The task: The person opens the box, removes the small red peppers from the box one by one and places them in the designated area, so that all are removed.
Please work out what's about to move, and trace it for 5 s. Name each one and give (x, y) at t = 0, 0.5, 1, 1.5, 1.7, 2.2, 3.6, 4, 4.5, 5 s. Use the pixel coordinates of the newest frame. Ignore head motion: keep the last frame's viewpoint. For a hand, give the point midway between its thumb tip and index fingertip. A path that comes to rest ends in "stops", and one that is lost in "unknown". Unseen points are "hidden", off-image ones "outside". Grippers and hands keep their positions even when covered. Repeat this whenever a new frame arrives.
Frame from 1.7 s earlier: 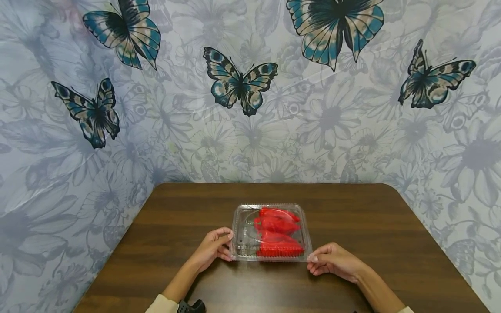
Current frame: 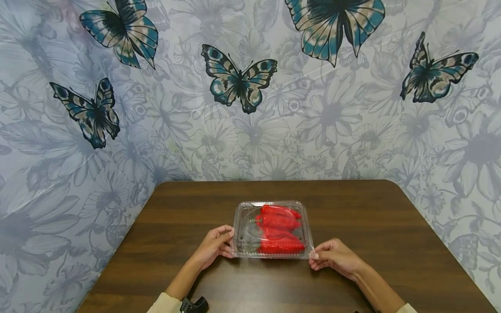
right hand: (313, 260) (311, 261) (310, 263) (309, 264) (310, 264) (311, 248) (310, 243) (310, 240) (310, 230) (310, 224)

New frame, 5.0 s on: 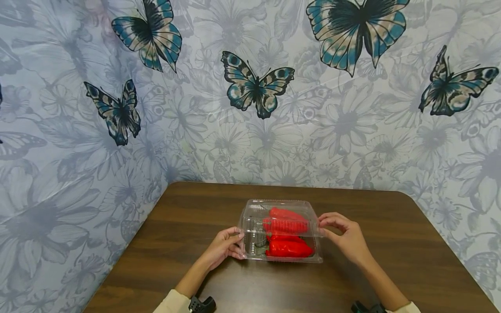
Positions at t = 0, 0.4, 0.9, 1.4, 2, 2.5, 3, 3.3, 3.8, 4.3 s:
right hand: (321, 230) (321, 225) (320, 219) (320, 215) (317, 212) (317, 208) (316, 207) (316, 207) (316, 204) (316, 201)

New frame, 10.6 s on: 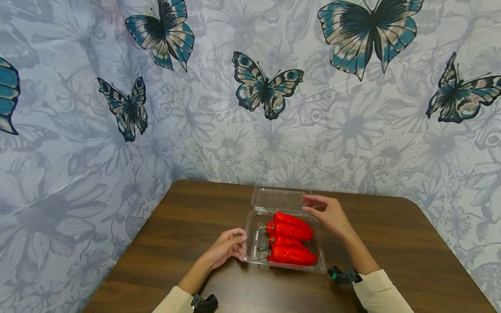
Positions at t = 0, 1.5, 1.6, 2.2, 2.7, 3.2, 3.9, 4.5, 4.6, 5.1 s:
right hand: (304, 205) (292, 218) (292, 218) (291, 220) (289, 219) (288, 219) (287, 220) (286, 219) (286, 219) (288, 214)

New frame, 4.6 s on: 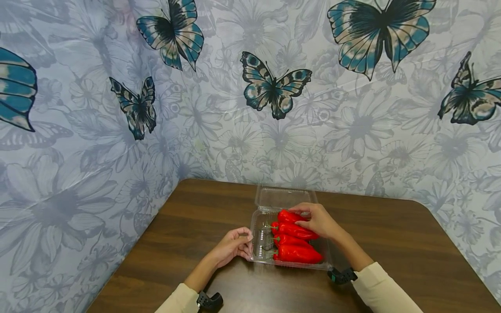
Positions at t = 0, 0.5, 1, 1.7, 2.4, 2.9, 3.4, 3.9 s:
small red pepper: (296, 218) (298, 215) (301, 214) (308, 210) (321, 205) (331, 202) (335, 201) (341, 201)
right hand: (293, 219) (295, 215) (299, 212) (306, 206) (323, 201) (334, 198) (338, 196) (344, 196)

